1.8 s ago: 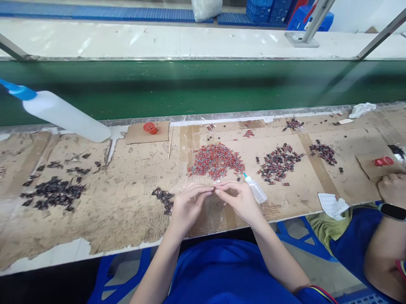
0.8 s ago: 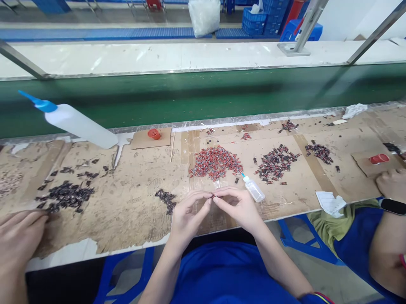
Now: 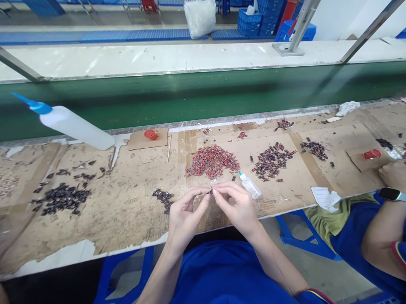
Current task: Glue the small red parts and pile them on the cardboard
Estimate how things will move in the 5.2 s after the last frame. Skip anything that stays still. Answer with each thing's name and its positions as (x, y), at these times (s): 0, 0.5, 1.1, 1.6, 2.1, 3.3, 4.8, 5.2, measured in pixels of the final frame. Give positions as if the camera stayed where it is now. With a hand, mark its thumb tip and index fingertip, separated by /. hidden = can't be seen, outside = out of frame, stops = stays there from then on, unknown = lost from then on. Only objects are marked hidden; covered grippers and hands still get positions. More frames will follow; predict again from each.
small glue bottle with blue tip: (250, 186) (250, 186) (254, 179) (239, 187) (224, 187) (222, 185) (240, 174) (240, 174)
small red and black part: (211, 190) (272, 171) hidden hidden hidden hidden hidden hidden
small black part: hidden hidden hidden (206, 196) (206, 195) (206, 194) (199, 186) (198, 184)
left hand: (209, 196)/(210, 192) (202, 188)/(204, 186) (182, 190)/(188, 187) (205, 197)/(206, 195) (201, 196)/(204, 195) (201, 196)/(205, 196) (196, 188)/(198, 186) (196, 187)/(197, 183)
right hand: (214, 192)/(206, 194) (266, 174)/(266, 170) (248, 185)/(251, 179) (236, 185)/(234, 184) (222, 186)/(222, 191) (223, 185)/(222, 191) (213, 171)/(212, 171) (210, 167)/(210, 170)

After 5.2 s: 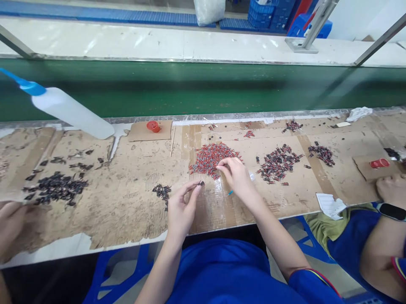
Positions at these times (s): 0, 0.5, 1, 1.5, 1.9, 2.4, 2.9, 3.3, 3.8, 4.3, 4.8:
small glue bottle with blue tip: (251, 178) (251, 178) (251, 178) (251, 178) (251, 178) (251, 178) (245, 185) (262, 186) (240, 183) (234, 181) (235, 181)
small black part: (202, 183) (208, 184) (210, 187) (215, 188) (226, 188) hidden hidden hidden hidden hidden hidden
small red part: (217, 167) (213, 180) (212, 186) (216, 187) (227, 187) hidden hidden hidden hidden hidden hidden
small black part: hidden hidden hidden hidden hidden hidden (191, 185) (214, 192) stops
left hand: (200, 187)/(201, 182) (205, 187)/(208, 183) (209, 188)/(211, 185) (214, 191)/(216, 187) (223, 192)/(226, 187) (166, 184)/(173, 183) (186, 184)/(195, 185) (210, 193)/(213, 191) (210, 194)/(212, 186) (211, 194)/(212, 188) (212, 194)/(212, 190)
right hand: (216, 166)/(215, 169) (220, 184)/(209, 186) (214, 189)/(210, 192) (218, 188)/(215, 186) (230, 189)/(225, 189) (256, 185)/(256, 172) (246, 190)/(246, 181) (263, 184)/(255, 181) (236, 183)/(234, 186) (231, 184)/(229, 189) (234, 183)/(231, 187)

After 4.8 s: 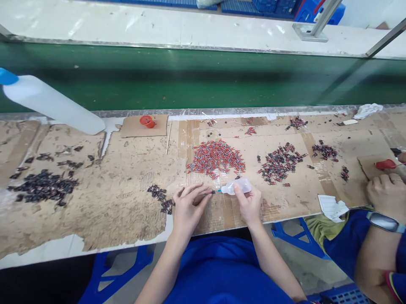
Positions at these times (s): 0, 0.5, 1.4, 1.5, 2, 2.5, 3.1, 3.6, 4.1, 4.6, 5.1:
small glue bottle with blue tip: (235, 187) (235, 188) (265, 192) (265, 192) (265, 192) (265, 192) (265, 192) (265, 192) (265, 192) (265, 192) (256, 194)
small black part: (213, 192) (213, 192) (207, 190) (206, 189) (209, 182) (211, 182) (211, 186) (211, 191) (212, 189) (270, 169) hidden
small red part: hidden hidden hidden hidden (215, 177) (212, 180) (212, 184) (212, 190) (213, 188) (271, 168) hidden
left hand: (210, 194)/(211, 191) (210, 194)/(211, 191) (204, 193)/(206, 190) (204, 192)/(206, 188) (208, 187)/(208, 183) (211, 187)/(210, 182) (212, 191)/(212, 186) (212, 194)/(213, 190) (212, 193)/(213, 189) (182, 184)/(183, 174) (163, 187)/(169, 189)
right hand: (233, 184)/(230, 188) (233, 185)/(230, 189) (224, 170)/(222, 172) (224, 168)/(222, 169) (216, 174)/(215, 176) (211, 177)/(215, 180) (211, 186)/(212, 186) (214, 193)/(209, 188) (216, 192)/(208, 189) (268, 174)/(268, 169) (250, 183)/(260, 175)

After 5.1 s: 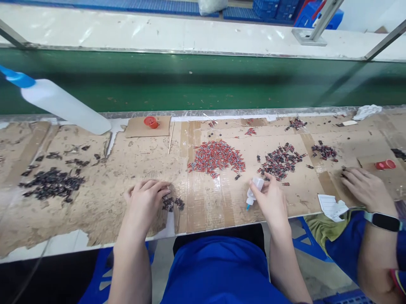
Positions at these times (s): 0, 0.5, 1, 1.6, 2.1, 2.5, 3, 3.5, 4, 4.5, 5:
small glue bottle with blue tip: (255, 191) (253, 192) (244, 190) (234, 188) (234, 187) (233, 188) (237, 187) (248, 187) stops
small black part: hidden (185, 187) (213, 194) (213, 193) (213, 192) (213, 193) (213, 193) (212, 193) (202, 185) (207, 185) (208, 187)
small red part: hidden hidden hidden hidden hidden hidden hidden hidden (213, 172) (209, 182) (210, 185)
left hand: (165, 185)/(171, 187) (180, 187)/(185, 188) (211, 197)/(214, 194) (209, 195)/(211, 193) (210, 195)/(211, 194) (209, 195)/(211, 194) (209, 195)/(211, 192) (207, 193)/(211, 193) (199, 190)/(202, 185) (206, 190)/(207, 185) (208, 191)/(210, 187)
right hand: (250, 181)/(260, 174) (253, 183)/(246, 186) (236, 187)/(236, 191) (229, 187)/(229, 190) (230, 186)/(229, 189) (228, 187)/(227, 190) (234, 186)/(234, 190) (233, 177)/(235, 172) (218, 175)/(214, 176) (209, 182)/(206, 181) (210, 188)/(206, 185)

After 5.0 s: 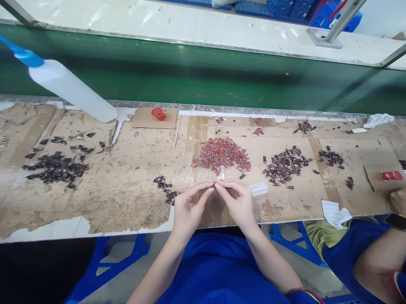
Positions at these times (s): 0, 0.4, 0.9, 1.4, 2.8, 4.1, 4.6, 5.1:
small glue bottle with blue tip: (257, 190) (257, 190) (257, 190) (254, 191) (236, 185) (225, 183) (244, 184) (253, 184)
small black part: (214, 185) (215, 187) (246, 185) hidden hidden hidden hidden hidden
small red part: (215, 183) (216, 186) (247, 185) hidden hidden hidden hidden hidden
left hand: (213, 189)/(214, 185) (216, 190)/(217, 187) (240, 196)/(238, 180) (178, 191)/(183, 190) (204, 192)/(207, 188) (202, 190)/(205, 190) (202, 189)/(206, 187) (199, 188)/(202, 188)
right hand: (215, 186)/(212, 183) (218, 188)/(214, 186) (251, 187)/(247, 183) (254, 195)/(257, 180) (231, 183)/(232, 186) (224, 183)/(224, 186) (241, 182)/(243, 179) (225, 171)/(224, 171)

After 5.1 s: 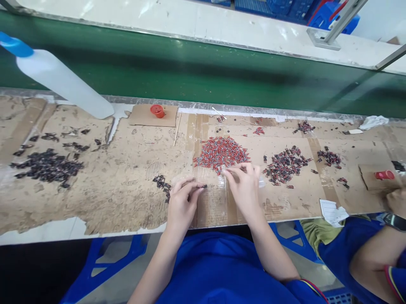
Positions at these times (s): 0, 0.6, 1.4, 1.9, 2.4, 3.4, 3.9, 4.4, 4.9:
small glue bottle with blue tip: (259, 183) (259, 183) (259, 183) (259, 183) (259, 183) (252, 191) (253, 190) (238, 188) (234, 188)
small black part: (204, 186) (205, 184) (211, 185) (213, 187) (219, 188) hidden hidden hidden hidden
small red part: hidden (223, 175) (215, 183) (214, 186) (220, 188) hidden hidden hidden hidden
small black part: hidden hidden hidden hidden hidden (188, 198) (209, 192) stops
left hand: (200, 188)/(203, 187) (201, 187)/(205, 185) (208, 188)/(212, 185) (211, 190)/(214, 187) (218, 191)/(219, 188) (184, 195)/(188, 197) (206, 192)/(210, 192) stops
right hand: (226, 170)/(225, 171) (223, 170)/(223, 172) (213, 185)/(210, 178) (215, 187)/(213, 181) (219, 191)/(220, 184) (254, 194)/(255, 181) (250, 190)/(247, 184) (234, 185)/(236, 184) (231, 186)/(231, 188)

